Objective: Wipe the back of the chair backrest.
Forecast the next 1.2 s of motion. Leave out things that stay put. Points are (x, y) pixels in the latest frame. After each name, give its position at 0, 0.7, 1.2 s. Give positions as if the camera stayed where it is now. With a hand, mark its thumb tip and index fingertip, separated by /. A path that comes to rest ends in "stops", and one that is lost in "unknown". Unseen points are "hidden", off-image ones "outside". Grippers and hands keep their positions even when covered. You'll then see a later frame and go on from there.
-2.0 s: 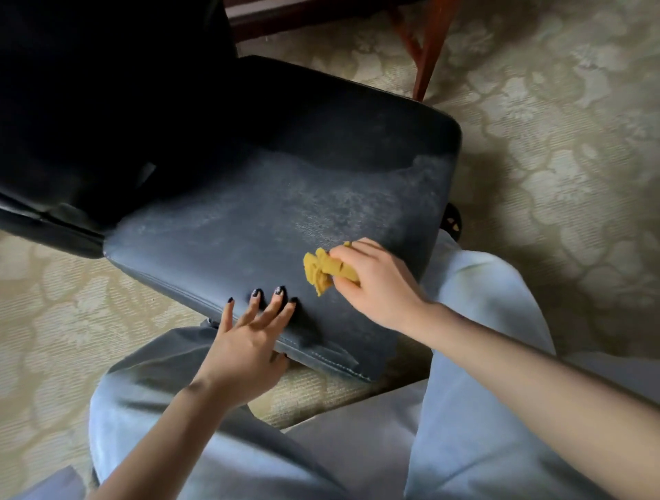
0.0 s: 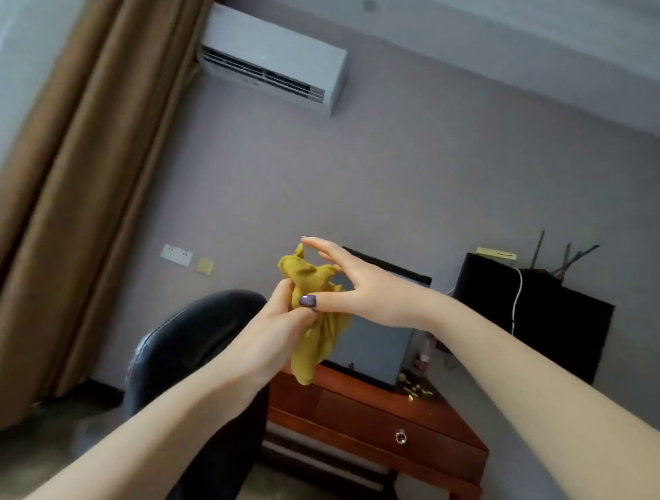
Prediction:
yellow cleaning cloth: (313, 314) (328, 337) (297, 387)
black leather swivel chair: (211, 423) (211, 423) (226, 473)
left hand: (336, 306)/(329, 270) (228, 314)/(227, 284) (203, 394)/(197, 342)
right hand: (295, 297)/(294, 238) (316, 305)/(307, 306) (293, 349)/(297, 340)

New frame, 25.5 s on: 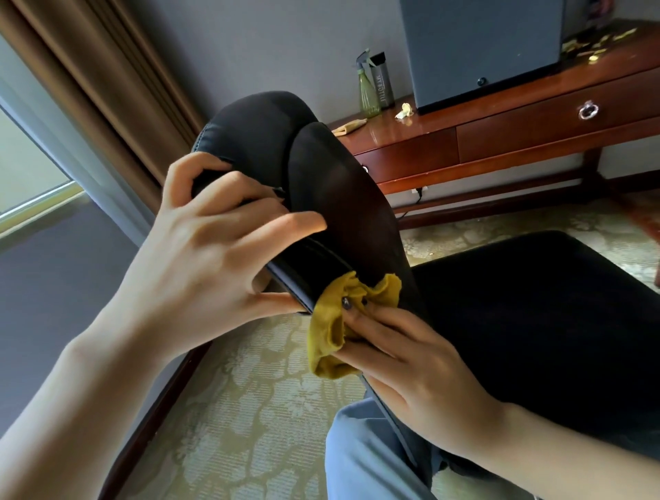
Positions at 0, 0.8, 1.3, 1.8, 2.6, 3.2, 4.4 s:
yellow cleaning cloth: (340, 318) (416, 314) (315, 215) (374, 271) (424, 279) (376, 278) (393, 251)
black leather swivel chair: (397, 270) (374, 311) (371, 313) (369, 315) (387, 308) (352, 309) (388, 287)
left hand: (314, 293)/(317, 225) (338, 321)/(316, 232) unknown
right hand: (356, 346)/(323, 327) (435, 341)/(409, 322) (328, 246)/(302, 220) (385, 303)/(356, 279) (412, 277)/(392, 259) (385, 305)/(364, 282) (406, 276)/(387, 249)

